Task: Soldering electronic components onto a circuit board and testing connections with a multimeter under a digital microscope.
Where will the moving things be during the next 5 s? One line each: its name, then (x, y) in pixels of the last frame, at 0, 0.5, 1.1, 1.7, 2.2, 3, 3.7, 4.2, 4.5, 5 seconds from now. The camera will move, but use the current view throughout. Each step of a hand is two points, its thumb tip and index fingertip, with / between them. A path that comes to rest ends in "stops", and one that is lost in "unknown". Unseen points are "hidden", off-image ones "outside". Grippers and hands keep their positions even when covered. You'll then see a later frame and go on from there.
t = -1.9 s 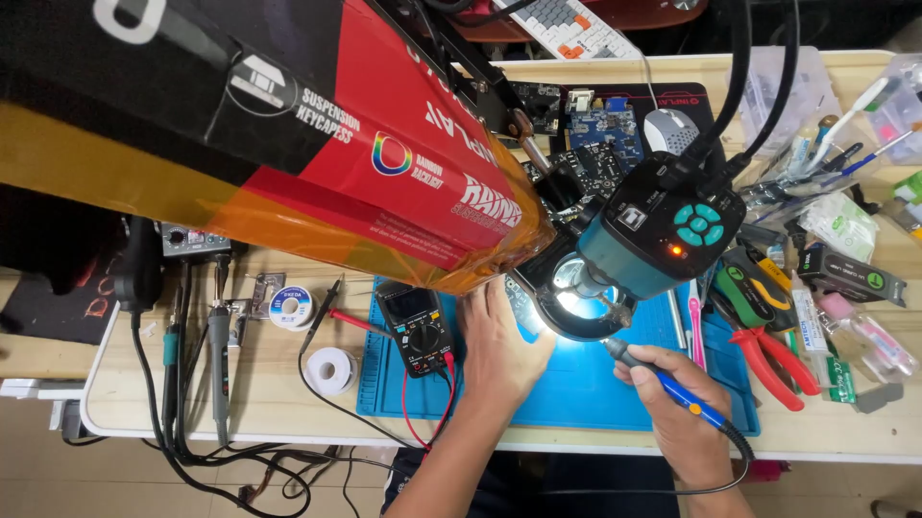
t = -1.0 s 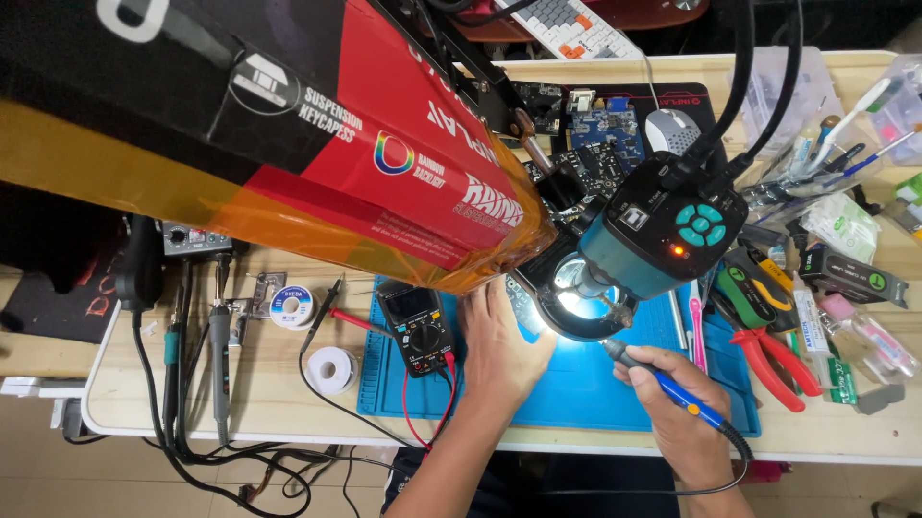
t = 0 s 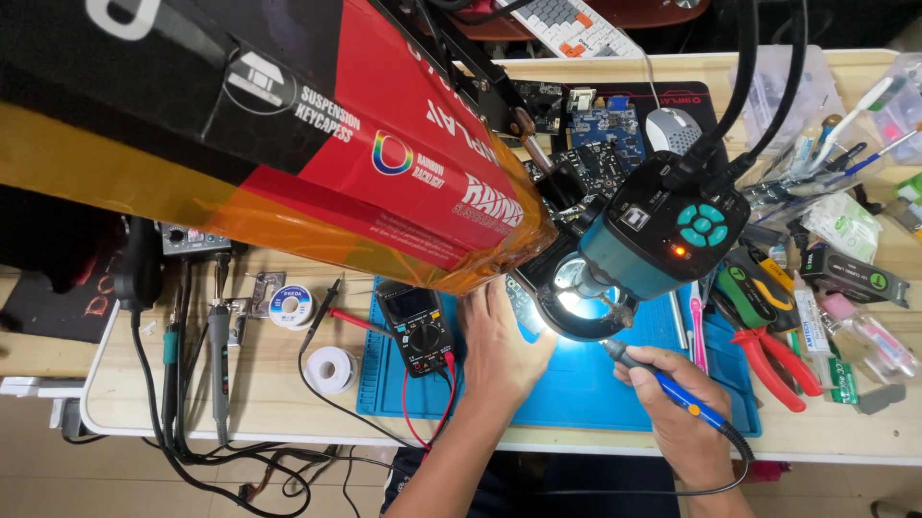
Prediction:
blue-handled soldering iron: (660, 380) (660, 381) (662, 381) (669, 382) (707, 393) outside outside outside (699, 472) outside
left hand: (547, 332)/(495, 264) (548, 332)/(495, 264) (547, 332)/(497, 266) (550, 332)/(497, 267) (556, 346)/(503, 281) (543, 380)/(506, 315) (550, 328)/(500, 265) (549, 320)/(507, 261) (547, 325)/(496, 259) outside/(647, 500)
right hand: (634, 369)/(629, 349) (636, 371)/(631, 350) (636, 371)/(631, 348) (643, 369)/(639, 345) (692, 387)/(709, 362) outside outside unknown

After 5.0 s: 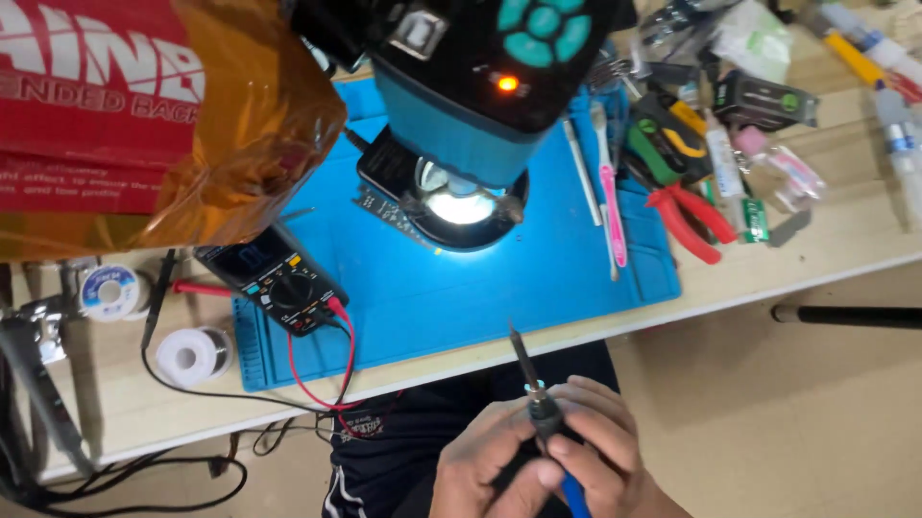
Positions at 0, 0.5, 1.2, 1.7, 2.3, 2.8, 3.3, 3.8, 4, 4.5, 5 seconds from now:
blue-handled soldering iron: (553, 443) (509, 411) (434, 382) (425, 370) (427, 367) (432, 356) stops
white flux syringe: (723, 164) (723, 164) (730, 209) (535, 282) (528, 280) (526, 271) (519, 271) stops
left hand: (556, 468)/(565, 412) (510, 416)/(513, 415) (432, 383)/(448, 386) (422, 366)/(437, 367) (424, 362)/(438, 368) (431, 356)/(444, 365) stops
right hand: (546, 452)/(559, 438) (721, 233)/(745, 195) (748, 253)/(769, 232) (553, 335)/(543, 307) (569, 323)/(554, 276) (564, 300)/(545, 258) (555, 299)/(539, 259) stops

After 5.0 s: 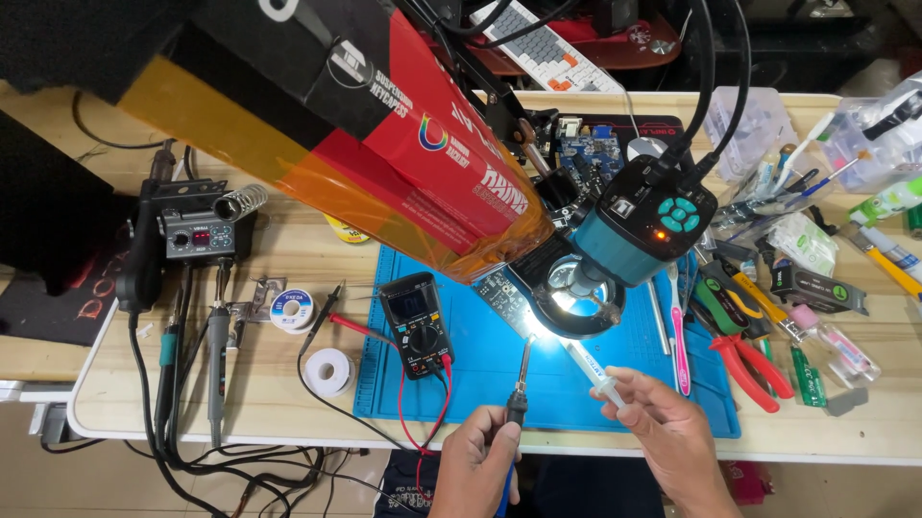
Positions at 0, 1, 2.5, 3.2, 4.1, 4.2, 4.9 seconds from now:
blue-handled soldering iron: (514, 419) (512, 423) (647, 423) (655, 377) (659, 403) (631, 448) (590, 478)
white flux syringe: (594, 371) (680, 352) (772, 319) stops
left hand: (515, 423)/(525, 429) (514, 425)/(519, 438) (579, 409)/(566, 393) (530, 338)/(486, 273) (548, 375)/(524, 326) (593, 435)/(603, 427) (591, 478)/(588, 487)
right hand: (622, 403)/(610, 369) (688, 412)/(689, 375) (644, 439)/(630, 397) (639, 362)/(629, 346) (649, 407)/(659, 390) (617, 457)/(629, 436) (772, 382)/(773, 364)

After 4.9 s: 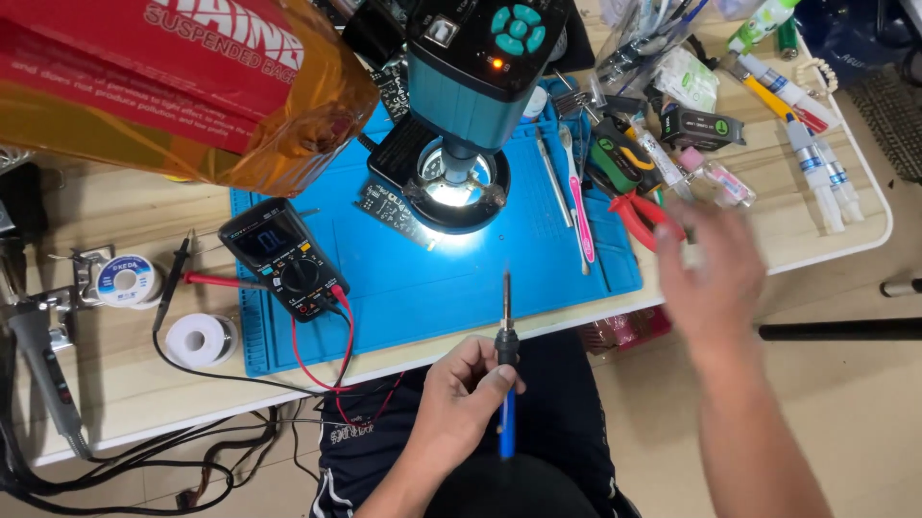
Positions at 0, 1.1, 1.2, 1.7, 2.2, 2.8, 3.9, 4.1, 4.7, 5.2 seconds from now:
blue-handled soldering iron: (507, 367) (493, 360) (494, 359) (505, 363) (519, 359) (548, 374) (575, 391) (575, 391) (581, 391) (557, 387)
yellow-handled paintbrush: (638, 138) (674, 155) (671, 158) (696, 155) (813, 235) (699, 308) (751, 314) (827, 309) (818, 265) (685, 149)
left hand: (508, 367)/(506, 376) (506, 374)/(491, 363) (499, 368)/(492, 362) (512, 372)/(500, 361) (526, 373)/(513, 361) (552, 390)/(541, 373) (579, 404)/(571, 389) (578, 401)/(571, 386) (578, 397)/(581, 389) (559, 392)/(564, 375)
right hand: (665, 230)/(665, 212) (694, 175)/(699, 159) (686, 177)/(696, 161) (703, 181)/(716, 159) (757, 233)/(767, 220) (655, 307)/(672, 294) (705, 320)/(710, 305) (760, 316)/(767, 294) (756, 269)/(751, 255) (700, 174)/(712, 162)

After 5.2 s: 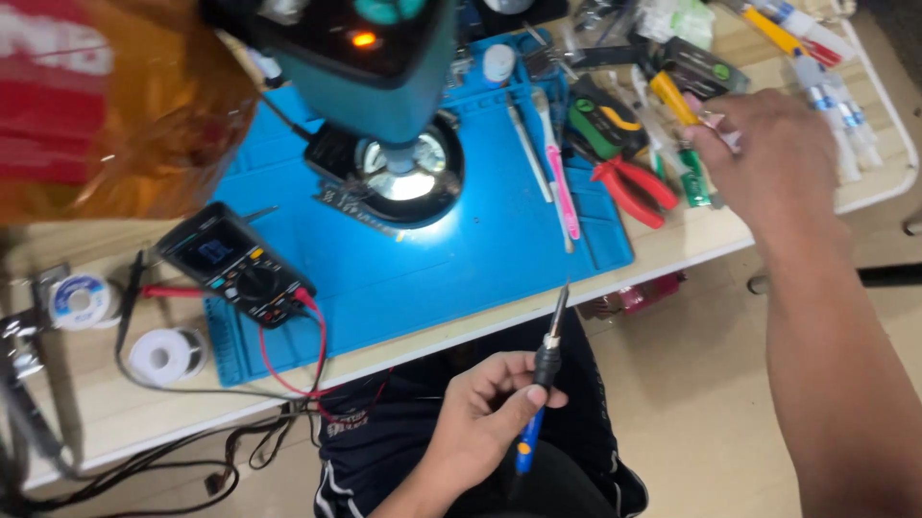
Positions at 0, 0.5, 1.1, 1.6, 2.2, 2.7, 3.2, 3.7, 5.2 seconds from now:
blue-handled soldering iron: (542, 383) (555, 346) (522, 264) (513, 245) (520, 247) stops
left hand: (543, 388)/(550, 368) (554, 340)/(543, 331) (411, 251)/(342, 191) (398, 236)/(312, 175) (402, 232)/(314, 175) (404, 228)/(311, 175) stops
right hand: (695, 131)/(709, 116) (556, 410)/(583, 351) (498, 265)/(496, 239) (484, 240)/(475, 216) (496, 245)/(488, 221) stops

